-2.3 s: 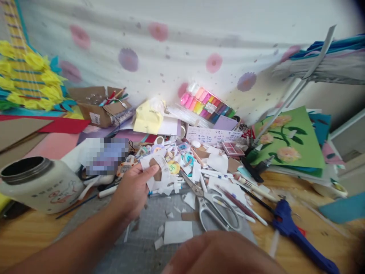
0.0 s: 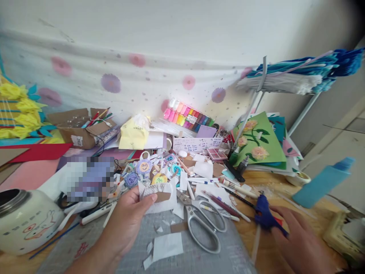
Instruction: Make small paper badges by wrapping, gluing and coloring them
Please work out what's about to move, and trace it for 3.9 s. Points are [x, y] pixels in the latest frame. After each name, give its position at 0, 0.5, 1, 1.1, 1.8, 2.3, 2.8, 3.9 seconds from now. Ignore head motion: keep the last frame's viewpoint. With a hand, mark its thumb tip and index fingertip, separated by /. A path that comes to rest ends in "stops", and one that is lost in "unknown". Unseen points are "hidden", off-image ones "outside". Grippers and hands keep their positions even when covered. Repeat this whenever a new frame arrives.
white paper and cardboard badge: [159, 196] [153, 195] [151, 194] [151, 193] [153, 196] [152, 196] [149, 193] [149, 193]
blue hot glue gun: [268, 217] [242, 212] [204, 206] [195, 204] [188, 202] [190, 202] [190, 206] [191, 209]
left hand: [160, 191]/[160, 186] [152, 189]/[155, 181] [151, 188]/[153, 181] [150, 188]/[153, 179] [153, 190]/[156, 180] [152, 189]/[154, 179] [149, 188]/[150, 178] [148, 187]/[149, 176]

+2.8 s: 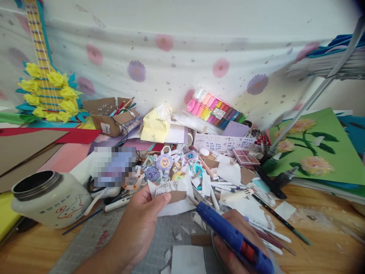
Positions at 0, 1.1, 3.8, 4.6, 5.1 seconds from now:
white paper and cardboard badge: [172, 196] [171, 196] [176, 198] [181, 209] [176, 210]
blue hot glue gun: [233, 237] [231, 237] [348, 239] [342, 265] [342, 265]
left hand: [172, 190]/[172, 177] [171, 189]/[172, 175] [181, 195]/[172, 193] [181, 202]/[182, 197] [176, 212]/[175, 219]
right hand: [217, 234]/[218, 240] [216, 232]/[218, 243] outside [204, 195]/[202, 193] [201, 205]/[196, 204]

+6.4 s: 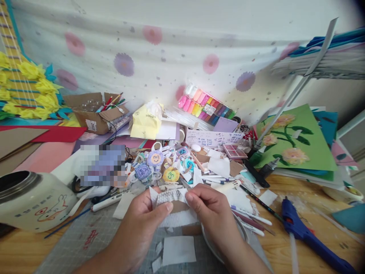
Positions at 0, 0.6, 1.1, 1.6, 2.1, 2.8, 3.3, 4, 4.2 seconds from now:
white paper and cardboard badge: [174, 205] [177, 210] [177, 213] [172, 201] [170, 203] [173, 205] [168, 202] [162, 195] [163, 193]
left hand: [175, 200]/[173, 196] [175, 206]/[175, 203] [177, 208]/[175, 210] [172, 195]/[176, 190] [174, 197]/[175, 186] [174, 198]/[177, 189] [172, 201]/[175, 191] [163, 188]/[168, 184] [163, 187]/[167, 184]
right hand: [187, 194]/[189, 209] [183, 199]/[188, 206] [181, 201]/[188, 207] [188, 196]/[186, 199] [182, 197]/[189, 207] [193, 195]/[191, 211] [180, 201]/[189, 208] [184, 203]/[184, 209] [191, 199]/[191, 204]

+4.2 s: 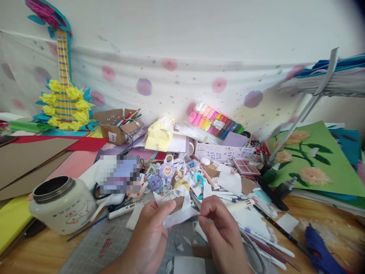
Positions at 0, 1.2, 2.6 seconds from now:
white paper and cardboard badge: [177, 205] [175, 209] [183, 212]
left hand: [177, 199]/[181, 197] [180, 203]/[181, 195] [189, 211]/[192, 204]
right hand: [204, 214]/[204, 219] [182, 235]/[184, 198] [198, 216]/[202, 220]

